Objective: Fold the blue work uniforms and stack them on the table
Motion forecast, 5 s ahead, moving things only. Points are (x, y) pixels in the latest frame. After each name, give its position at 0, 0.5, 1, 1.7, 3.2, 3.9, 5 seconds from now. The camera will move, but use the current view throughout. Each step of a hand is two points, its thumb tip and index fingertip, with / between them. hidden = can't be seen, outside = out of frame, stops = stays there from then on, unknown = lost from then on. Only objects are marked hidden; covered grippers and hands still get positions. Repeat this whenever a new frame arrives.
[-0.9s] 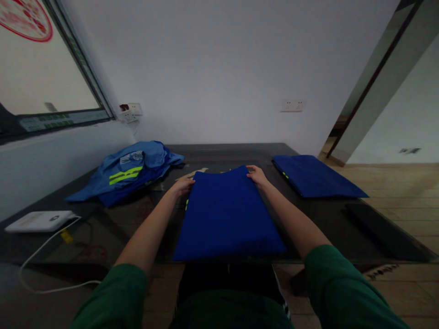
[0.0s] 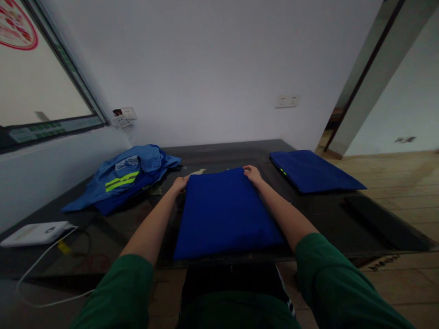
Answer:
dark blue work shirt: (224, 210) (222, 210) (223, 211) (223, 211) (223, 208) (223, 213) (215, 212)
left hand: (191, 176)/(190, 183) (191, 178)/(187, 180) (191, 177)/(189, 179) (191, 178)/(188, 178) (216, 181)/(215, 175) (204, 186)/(202, 180) (170, 250)/(177, 242)
right hand: (245, 173)/(243, 169) (246, 174)/(245, 171) (245, 173)/(243, 168) (245, 172)/(241, 167) (230, 171)/(227, 168) (227, 183)/(227, 176) (186, 194)/(187, 187)

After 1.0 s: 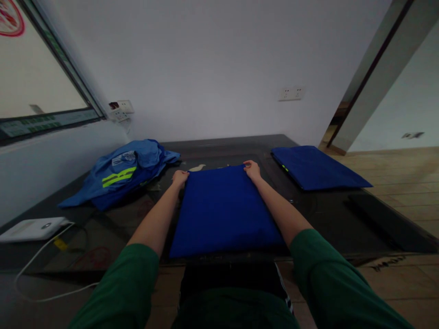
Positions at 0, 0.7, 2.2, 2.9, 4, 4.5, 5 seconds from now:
dark blue work shirt: (222, 208) (222, 209) (222, 205) (222, 211) (213, 211) stops
left hand: (190, 174)/(187, 175) (189, 175)/(187, 175) (215, 178)/(215, 171) (202, 184)/(200, 177) (165, 251)/(172, 242) (186, 223)/(191, 213) (204, 232)/(203, 215)
right hand: (245, 169)/(243, 165) (245, 169)/(241, 164) (229, 167)/(226, 164) (226, 181)/(226, 173) (184, 192)/(185, 184) stops

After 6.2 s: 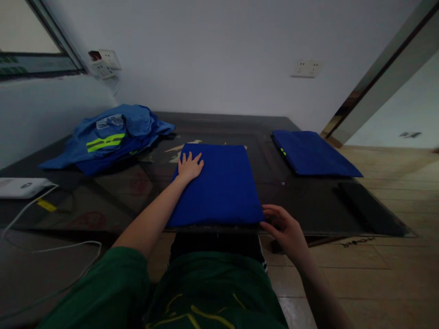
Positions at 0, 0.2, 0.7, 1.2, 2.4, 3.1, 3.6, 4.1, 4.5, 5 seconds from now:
dark blue work shirt: (216, 181) (216, 183) (217, 182) (214, 181) (214, 181) (213, 183) (213, 182) (241, 161) (296, 137) (322, 145)
left hand: (203, 161)/(200, 154) (204, 160)/(200, 153) (203, 161)/(200, 154) (224, 198)/(228, 186) (189, 177)/(191, 169) (183, 155)/(182, 154) (187, 149)/(188, 146) (209, 133)/(211, 126) (256, 109)/(258, 100) (290, 126)/(288, 117)
right hand: (260, 222)/(261, 209) (261, 223)/(262, 210) (260, 223)/(266, 215) (227, 198)/(220, 182) (233, 182)/(238, 168) (266, 191)/(263, 180) (253, 204)/(252, 182) (284, 174)/(271, 162) (345, 141)/(334, 130) (378, 151)/(369, 147)

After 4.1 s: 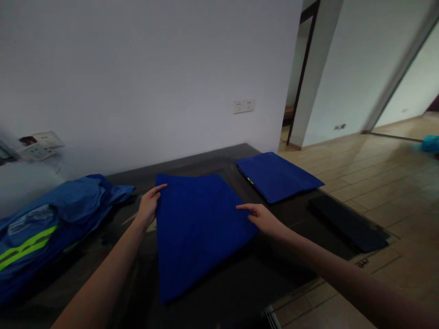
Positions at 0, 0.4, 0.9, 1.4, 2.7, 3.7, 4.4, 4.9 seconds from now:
dark blue work shirt: (199, 224) (250, 173) (278, 168) (277, 171) (276, 175) stops
light blue work shirt with reflective stripes: (41, 224) (41, 224) (41, 224) (41, 224) (41, 224) (40, 229) (42, 226) (88, 253)
left hand: (162, 194)/(165, 184) (207, 155)/(207, 145) (246, 157)/(242, 149) (244, 162)/(242, 154) (269, 210)/(271, 200) (26, 258)/(28, 254) outside outside
right hand: (252, 219)/(235, 208) (291, 166)/(279, 158) (322, 162)/(314, 159) (322, 170)/(315, 169) (289, 178)/(286, 175) (180, 252)/(174, 245) (176, 255)/(167, 244) (132, 251)/(136, 228)

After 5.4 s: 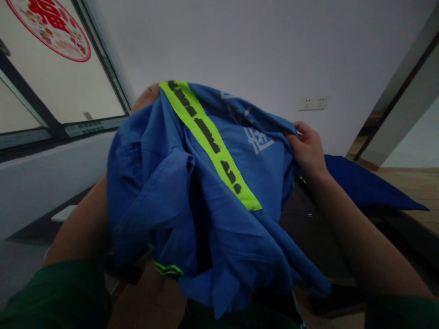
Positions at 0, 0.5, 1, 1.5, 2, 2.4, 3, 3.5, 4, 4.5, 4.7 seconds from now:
light blue work shirt with reflective stripes: (209, 187) (238, 228) (239, 228) (246, 230) stops
left hand: (170, 98)/(178, 103) (200, 188)/(203, 186) (206, 202)/(206, 203) (205, 214)/(208, 204) (193, 198)/(197, 198) (221, 211)/(228, 207) (219, 206)/(212, 212) (221, 212)/(223, 207) (217, 208)/(218, 209) (218, 201)/(219, 203) (217, 199)/(218, 201)
right hand: (278, 134)/(275, 133) (273, 186)/(267, 182) (279, 210)/(273, 205) (304, 210)/(296, 209) (243, 250)/(236, 234) (265, 241)/(256, 230) (287, 229)/(287, 228) (291, 236)/(290, 235) (291, 240)/(289, 238) (261, 245)/(260, 231) (272, 234)/(267, 229)

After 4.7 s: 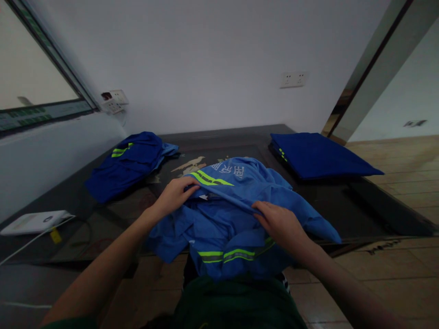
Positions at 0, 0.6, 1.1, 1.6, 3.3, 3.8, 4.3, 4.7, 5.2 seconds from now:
light blue work shirt with reflective stripes: (232, 214) (228, 214) (230, 215) (231, 217) (217, 171) (224, 189) (218, 153) (228, 195) (226, 198)
left hand: (200, 187)/(201, 188) (175, 186)/(178, 184) (177, 210)/(179, 200) (161, 163)/(163, 165) outside unknown
right hand: (257, 214)/(252, 210) (271, 199)/(268, 200) (250, 206)/(246, 201) (268, 167)/(273, 167) outside outside outside (250, 111)/(252, 111) (242, 150)/(241, 148)

